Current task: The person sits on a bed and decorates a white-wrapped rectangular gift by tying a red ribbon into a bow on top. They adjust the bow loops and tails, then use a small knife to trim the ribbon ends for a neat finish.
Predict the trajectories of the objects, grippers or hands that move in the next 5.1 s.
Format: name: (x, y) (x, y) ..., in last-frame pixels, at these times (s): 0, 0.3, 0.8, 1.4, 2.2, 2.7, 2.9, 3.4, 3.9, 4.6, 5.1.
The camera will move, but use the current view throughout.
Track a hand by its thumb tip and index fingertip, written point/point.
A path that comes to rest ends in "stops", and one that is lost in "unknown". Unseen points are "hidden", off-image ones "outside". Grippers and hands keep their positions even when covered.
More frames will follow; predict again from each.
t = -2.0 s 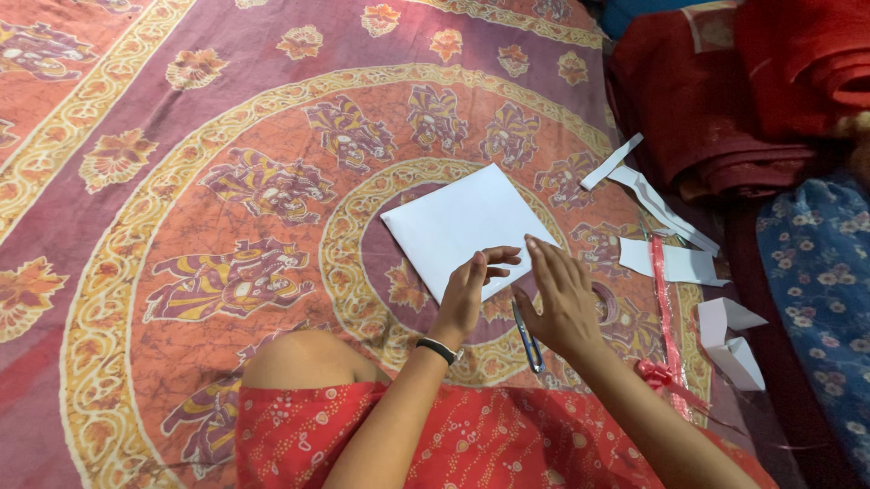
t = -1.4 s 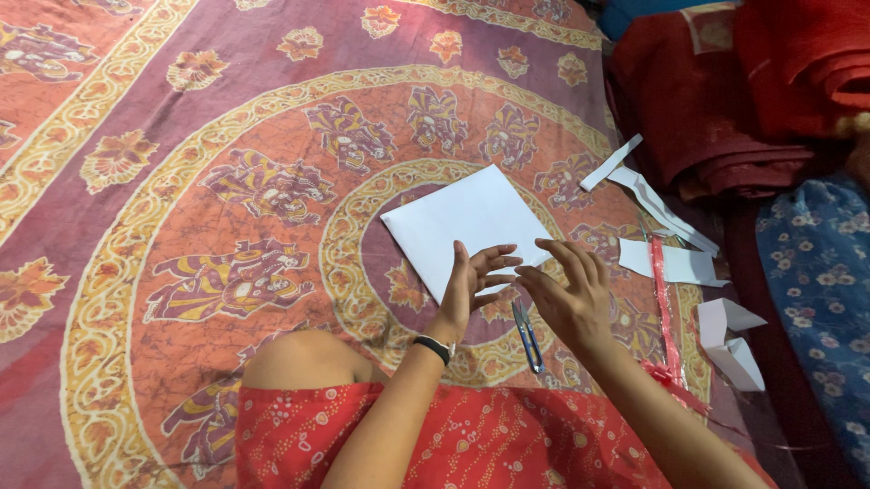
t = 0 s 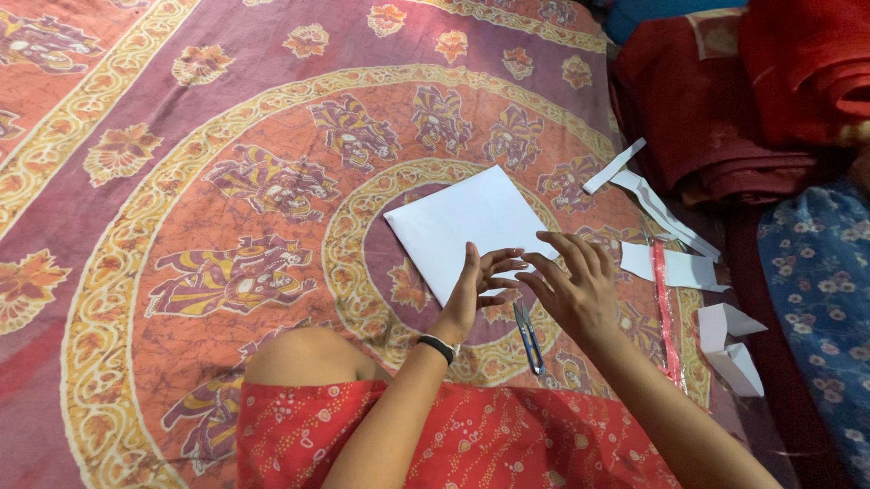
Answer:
left hand: (469, 245)/(519, 254) (472, 248)/(519, 257) (472, 248)/(520, 257) (481, 250)/(523, 260) (488, 255)/(525, 265) (493, 258)/(525, 267) (492, 258)/(524, 267) (489, 254)/(521, 266) (484, 255)/(522, 269) (447, 239)/(519, 261) (439, 237)/(523, 259)
right hand: (522, 277)/(530, 256) (522, 272)/(532, 252) (522, 271)/(534, 251) (521, 274)/(535, 249) (525, 274)/(535, 244) (526, 274)/(535, 243) (528, 274)/(528, 252) (527, 277)/(525, 262) (528, 275)/(530, 267) (519, 287)/(521, 271) (529, 287)/(528, 277)

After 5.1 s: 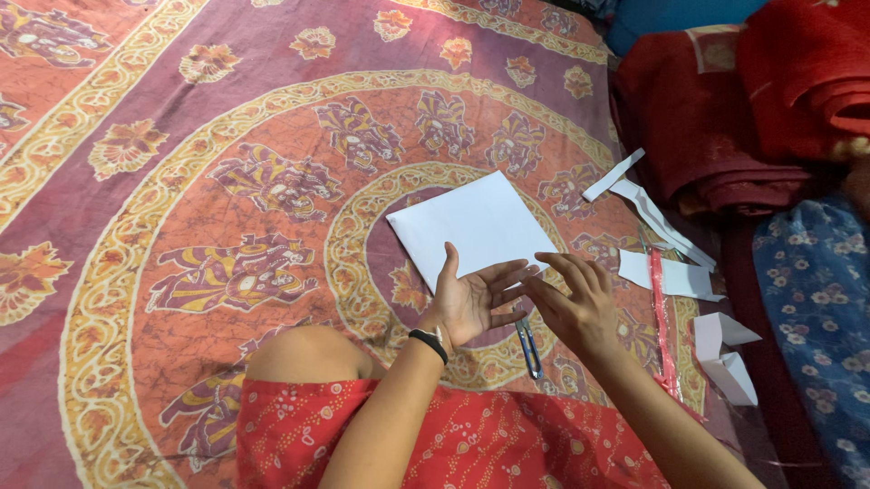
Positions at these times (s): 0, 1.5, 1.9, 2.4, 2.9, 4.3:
red ribbon bow: (663, 384) (663, 384) (673, 420) (532, 291) (505, 291) (506, 290)
left hand: (442, 240)/(525, 263) (443, 257)/(501, 280) (446, 264)/(490, 286) (491, 289)/(501, 298) (478, 273)/(494, 279) (506, 285)/(506, 280)
right hand: (530, 291)/(530, 281) (601, 294)/(593, 286) (623, 382)/(661, 344) (514, 291)/(557, 247) (510, 294)/(557, 255) (516, 306)/(563, 262)

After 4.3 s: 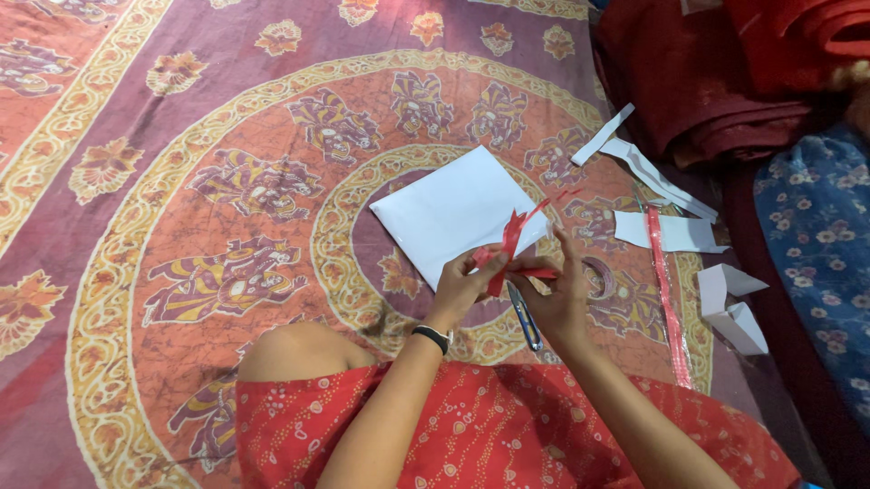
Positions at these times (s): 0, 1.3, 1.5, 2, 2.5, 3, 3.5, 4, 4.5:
red ribbon bow: (496, 262) (500, 277) (499, 283) (492, 286) (506, 289) (500, 278) (499, 275) (494, 283) (493, 288)
left hand: (502, 258)/(502, 253) (498, 272)/(503, 264) (507, 279)/(499, 277) (500, 269)/(496, 263) (505, 275)/(502, 277) (512, 271)/(508, 250) (498, 272)/(507, 259) (500, 276)/(504, 271) (500, 265)/(507, 280)
right hand: (512, 277)/(555, 229) (514, 277)/(510, 231) (512, 281)/(513, 229) (516, 273)/(527, 222) (515, 265)/(534, 211) (510, 262)/(536, 206) (522, 245)/(542, 195) (523, 252)/(531, 205) (520, 258)/(523, 218)

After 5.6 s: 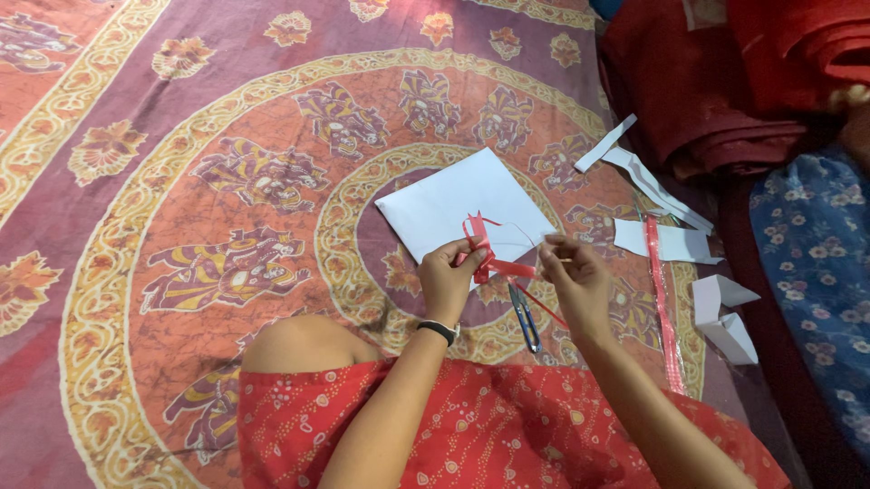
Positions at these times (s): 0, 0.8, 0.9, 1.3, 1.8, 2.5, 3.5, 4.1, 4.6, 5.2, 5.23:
red ribbon bow: (481, 258) (481, 259) (481, 258) (478, 257) (479, 255) (482, 266) (505, 237) (487, 183) (486, 172) stops
left hand: (483, 252)/(480, 241) (483, 251)/(482, 242) (482, 250)/(480, 242) (482, 249)/(478, 243) (482, 250)/(479, 240) (473, 251)/(474, 250) (397, 202)/(411, 193) (412, 166)/(422, 171) (408, 172)/(402, 168) (400, 174)/(397, 175) (401, 174)/(398, 176)
right hand: (546, 252)/(548, 239) (489, 280)/(494, 269) (491, 277)/(495, 265) (497, 283)/(493, 260) (496, 286)/(488, 258) (495, 282)/(488, 254) (525, 245)/(523, 251) (506, 202)/(504, 205) (502, 196)/(501, 200) (499, 202)/(496, 205) (498, 202)/(495, 205)

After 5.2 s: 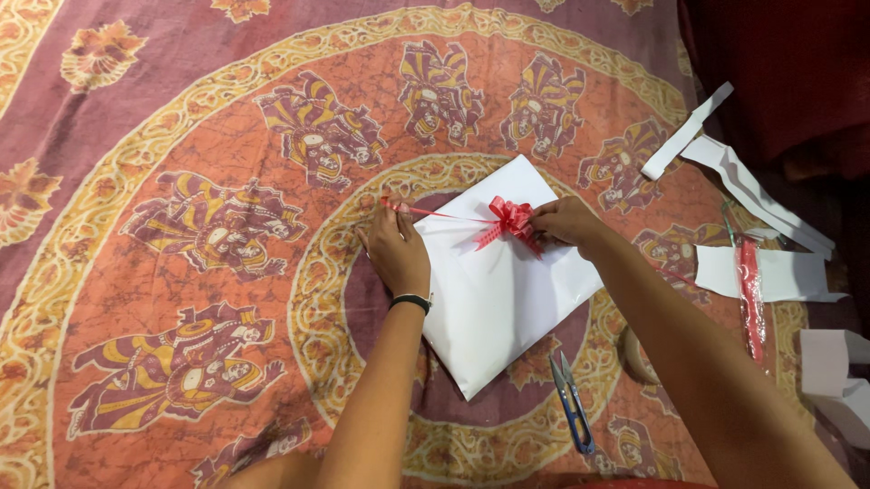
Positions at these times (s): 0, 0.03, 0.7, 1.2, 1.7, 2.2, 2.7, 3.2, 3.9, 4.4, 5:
white-wrapped rectangular gift: (491, 272) (491, 272) (491, 272) (493, 269) (495, 275) (517, 288) (510, 277) (498, 282) stops
red ribbon bow: (511, 219) (511, 219) (513, 218) (499, 215) (495, 257) (495, 257) (495, 257) (495, 257) (495, 257) (495, 257) (466, 245)
blue-handled thread snips: (572, 405) (572, 405) (572, 405) (572, 405) (572, 405) (572, 405) (572, 405) (564, 395) (619, 384) (555, 341) (495, 278)
left hand: (403, 207)/(400, 205) (403, 207)/(401, 207) (411, 216)/(414, 214) (410, 214)/(409, 217) (410, 227)/(405, 229) (428, 291)/(418, 293) (420, 313)/(413, 311) (374, 299)/(375, 273) (452, 298)/(461, 290) (441, 303)/(433, 277) (456, 284)/(456, 285)
right hand: (534, 223)/(530, 224) (533, 223)/(530, 224) (533, 228)/(555, 228) (510, 229)/(507, 215) (556, 301)/(573, 293) (576, 363)/(579, 349) (582, 388)/(590, 331) (544, 388)/(602, 334) (637, 406)/(633, 388) (522, 326)/(534, 342) (483, 281)/(501, 278)

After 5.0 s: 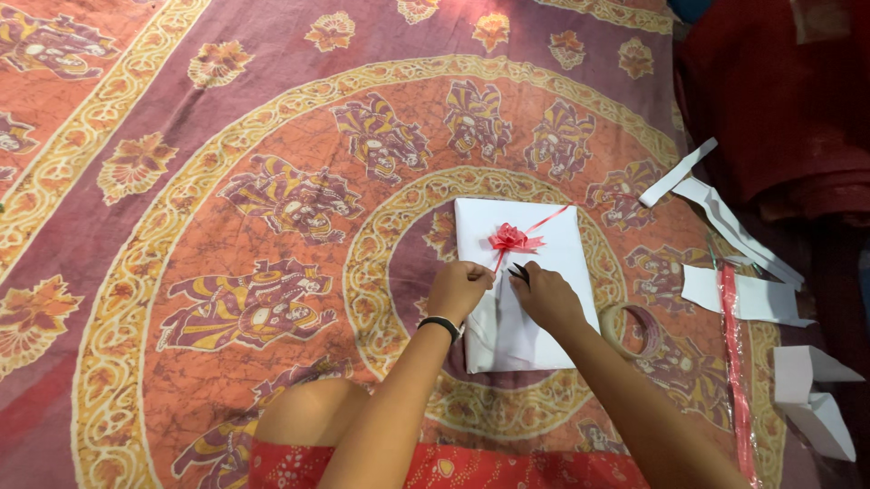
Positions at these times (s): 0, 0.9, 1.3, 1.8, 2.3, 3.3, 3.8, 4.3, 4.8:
blue-handled thread snips: (525, 277) (532, 302) (518, 265) (520, 269) (519, 266) (522, 266) (521, 267) hidden hidden
left hand: (491, 277)/(490, 279) (487, 272)/(490, 276) (491, 276)/(494, 282) (493, 276)/(497, 281) (495, 274)/(501, 280) (467, 252)/(502, 244) (472, 259)/(501, 248) (470, 263)/(496, 258) (470, 266)/(495, 260)
right hand: (513, 279)/(529, 279) (517, 274)/(517, 283) (506, 267)/(517, 258) (515, 264)/(518, 252) (507, 263)/(514, 248) (503, 261)/(524, 244) (501, 263)/(522, 246) stops

